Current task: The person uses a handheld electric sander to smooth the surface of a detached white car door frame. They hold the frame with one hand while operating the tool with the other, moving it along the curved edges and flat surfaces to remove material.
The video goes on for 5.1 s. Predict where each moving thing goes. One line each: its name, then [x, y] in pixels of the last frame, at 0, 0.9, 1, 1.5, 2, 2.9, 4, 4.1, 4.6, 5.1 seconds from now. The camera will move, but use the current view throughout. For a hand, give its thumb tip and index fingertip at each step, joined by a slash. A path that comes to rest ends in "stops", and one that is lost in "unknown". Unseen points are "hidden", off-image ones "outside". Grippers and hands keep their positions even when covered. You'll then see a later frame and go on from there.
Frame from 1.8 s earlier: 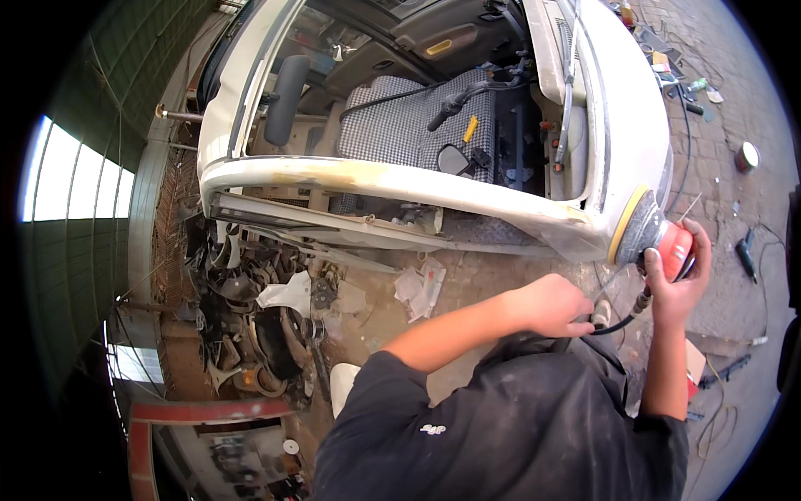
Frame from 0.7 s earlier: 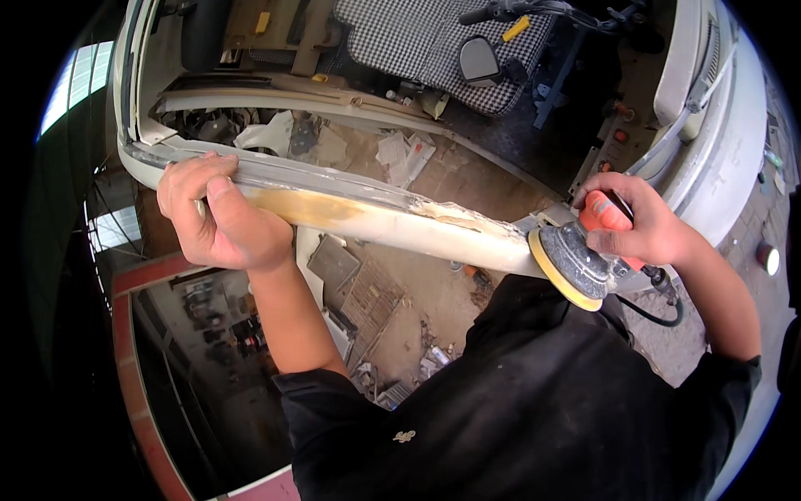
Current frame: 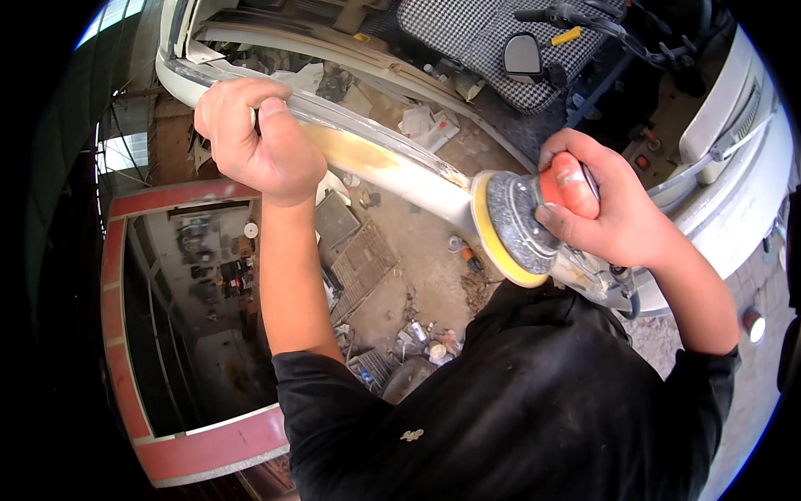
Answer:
orange orbital sander with yellow pad: [536, 215] [543, 212] [555, 225] [577, 234] [587, 228] [571, 232] [541, 214] [581, 244] [578, 249] [531, 151]
left hand: [276, 104]/[285, 92] [285, 86]/[295, 78] [281, 91]/[291, 81] [276, 86]/[281, 98] [283, 84]/[275, 101] [264, 87]/[264, 97] [278, 86]/[288, 76] [280, 82]/[290, 72] [285, 83]/[295, 74] [271, 94]/[285, 80]
right hand: [544, 215]/[549, 170] [550, 211]/[556, 165] [563, 226]/[567, 182] [580, 232]/[583, 196] [588, 220]/[584, 186] [575, 227]/[575, 193] [547, 204]/[554, 170] [577, 228]/[586, 198] [582, 240]/[591, 208] [561, 138]/[584, 55]

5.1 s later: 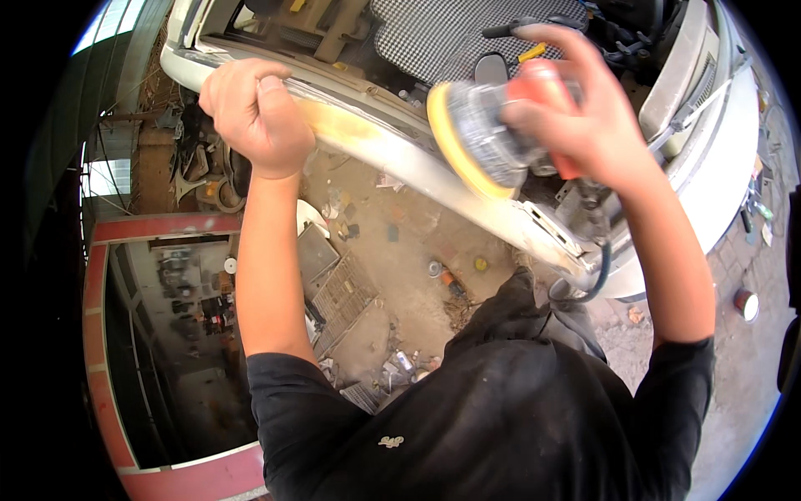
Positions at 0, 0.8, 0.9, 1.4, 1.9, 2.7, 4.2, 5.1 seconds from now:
orange orbital sander with yellow pad: [501, 130] [716, 245] [712, 246] [581, 284] [592, 281] [543, 360] [535, 264] [537, 257]
left hand: [273, 80]/[285, 72] [514, 230]/[505, 181] [557, 278]/[567, 237] [371, 96]/[348, 56] [433, 172]/[427, 112] [512, 246]/[543, 226] [285, 115]/[303, 69] [290, 120]/[305, 73]
right hand: [525, 110]/[540, 46] [748, 274]/[749, 217] [743, 278]/[752, 215] [585, 305]/[623, 278] [587, 301]/[631, 289] [531, 368]/[572, 378] [531, 280]/[567, 261] [534, 272]/[572, 251]

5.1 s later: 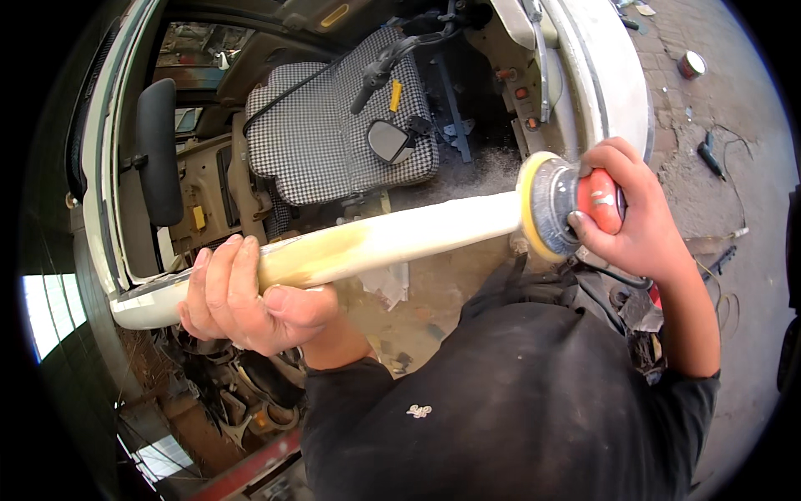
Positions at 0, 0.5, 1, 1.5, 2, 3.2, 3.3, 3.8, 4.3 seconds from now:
orange orbital sander with yellow pad: [568, 204] [575, 199] [541, 212] [456, 251] [465, 243] [507, 241] [452, 259] [509, 245] [581, 225]
left hand: [268, 289]/[247, 238] [277, 281]/[254, 234] [288, 268]/[262, 227] [285, 272]/[261, 227] stops
right hand: [580, 217]/[584, 168] [583, 207]/[586, 161] [560, 220]/[562, 171] [496, 266]/[484, 211] [499, 260]/[491, 205] [528, 260]/[528, 212] [487, 281]/[471, 232] [526, 266]/[529, 225] [593, 241]/[601, 202]

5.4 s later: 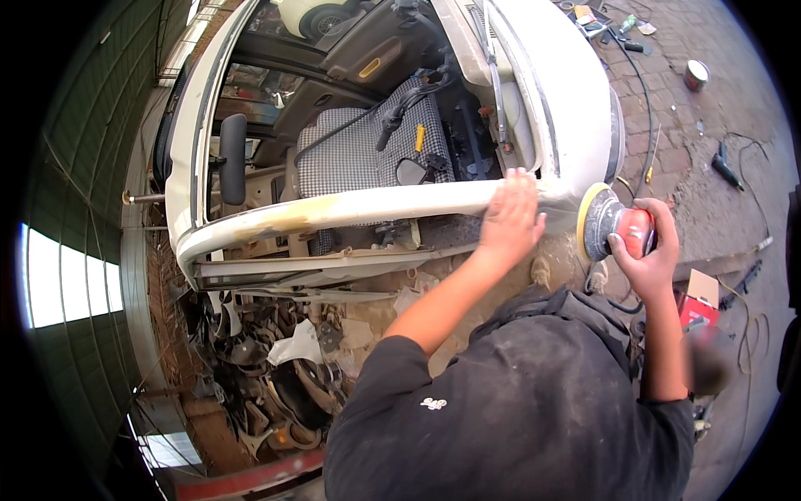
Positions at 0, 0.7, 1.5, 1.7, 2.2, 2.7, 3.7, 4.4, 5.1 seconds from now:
orange orbital sander with yellow pad: [615, 227] [606, 231] [425, 171] [426, 189] [410, 236] [383, 193] [451, 205] [428, 233] [459, 179]
left hand: [537, 215]/[526, 176] [473, 206]/[448, 174] [234, 222]/[226, 199] stops
right hand: [618, 237]/[639, 204] [611, 242]/[631, 209] [416, 156]/[436, 131] [426, 184]/[448, 155] [417, 255]/[416, 243] [382, 188]/[397, 152] [453, 205]/[476, 170] [430, 253]/[423, 249] [467, 180]/[471, 146]

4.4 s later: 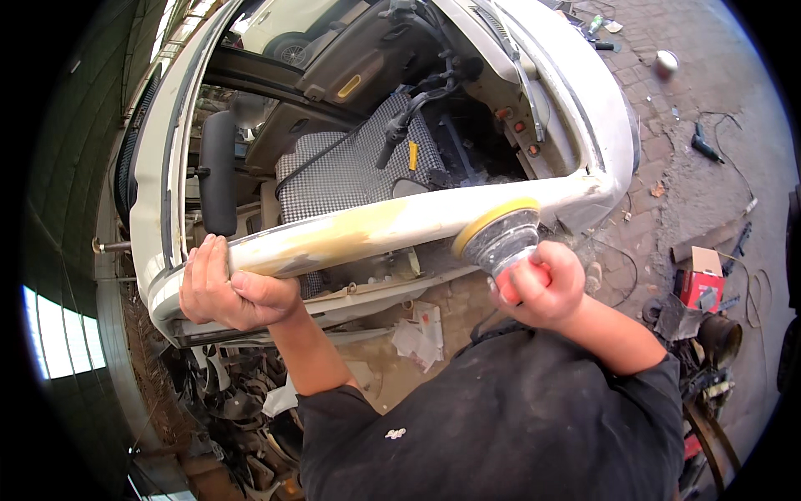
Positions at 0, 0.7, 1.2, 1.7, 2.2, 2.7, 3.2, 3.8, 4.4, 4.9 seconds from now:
orange orbital sander with yellow pad: [506, 247] [534, 177] [514, 247] [616, 265] [633, 262] [639, 261] [630, 264] [563, 211] [585, 213] [593, 214]
left hand: [237, 275]/[218, 237] [237, 265]/[220, 231] [236, 269]/[218, 236] [543, 227]/[534, 178] [452, 216]/[417, 174] [560, 239]/[569, 197] [549, 227]/[554, 192] [366, 230]/[348, 200] [362, 241]/[347, 215] [362, 244]/[350, 219]
right hand: [505, 271]/[511, 266] [547, 176]/[541, 139] [515, 272]/[518, 266] [609, 286]/[661, 258] [631, 281]/[664, 257] [637, 281]/[665, 257] [629, 282]/[656, 258] [572, 225]/[585, 187] [591, 228]/[600, 192] [593, 233]/[606, 200]

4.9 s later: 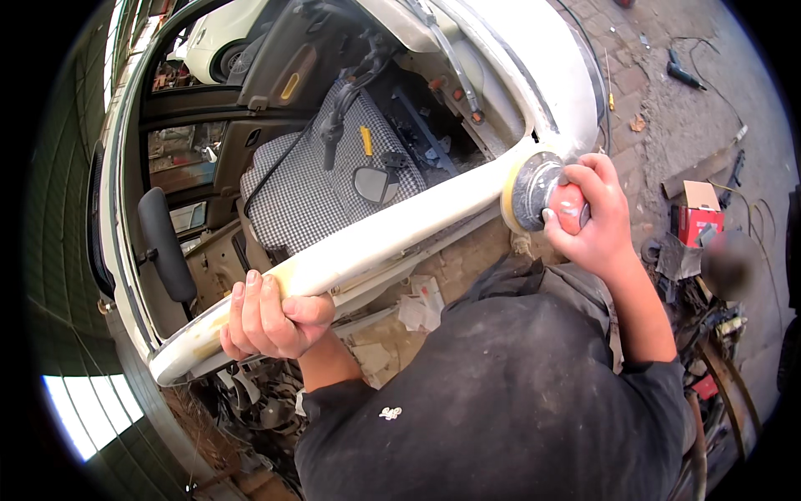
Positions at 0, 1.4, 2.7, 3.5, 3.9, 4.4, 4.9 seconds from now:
orange orbital sander with yellow pad: [544, 197] [510, 224] [507, 221] [485, 226] [398, 266] [469, 228] [537, 193]
left hand: [282, 301]/[267, 278] [284, 298]/[270, 276] [293, 296]/[281, 272] [292, 299]/[284, 279] [301, 294]/[289, 273] [306, 302]/[291, 276] [305, 317]/[290, 279]
right hand: [548, 218]/[558, 178] [509, 250]/[527, 231] [519, 238]/[528, 195] [503, 245]/[507, 201] [427, 284]/[411, 238] [492, 241]/[488, 192] [548, 207]/[554, 173]

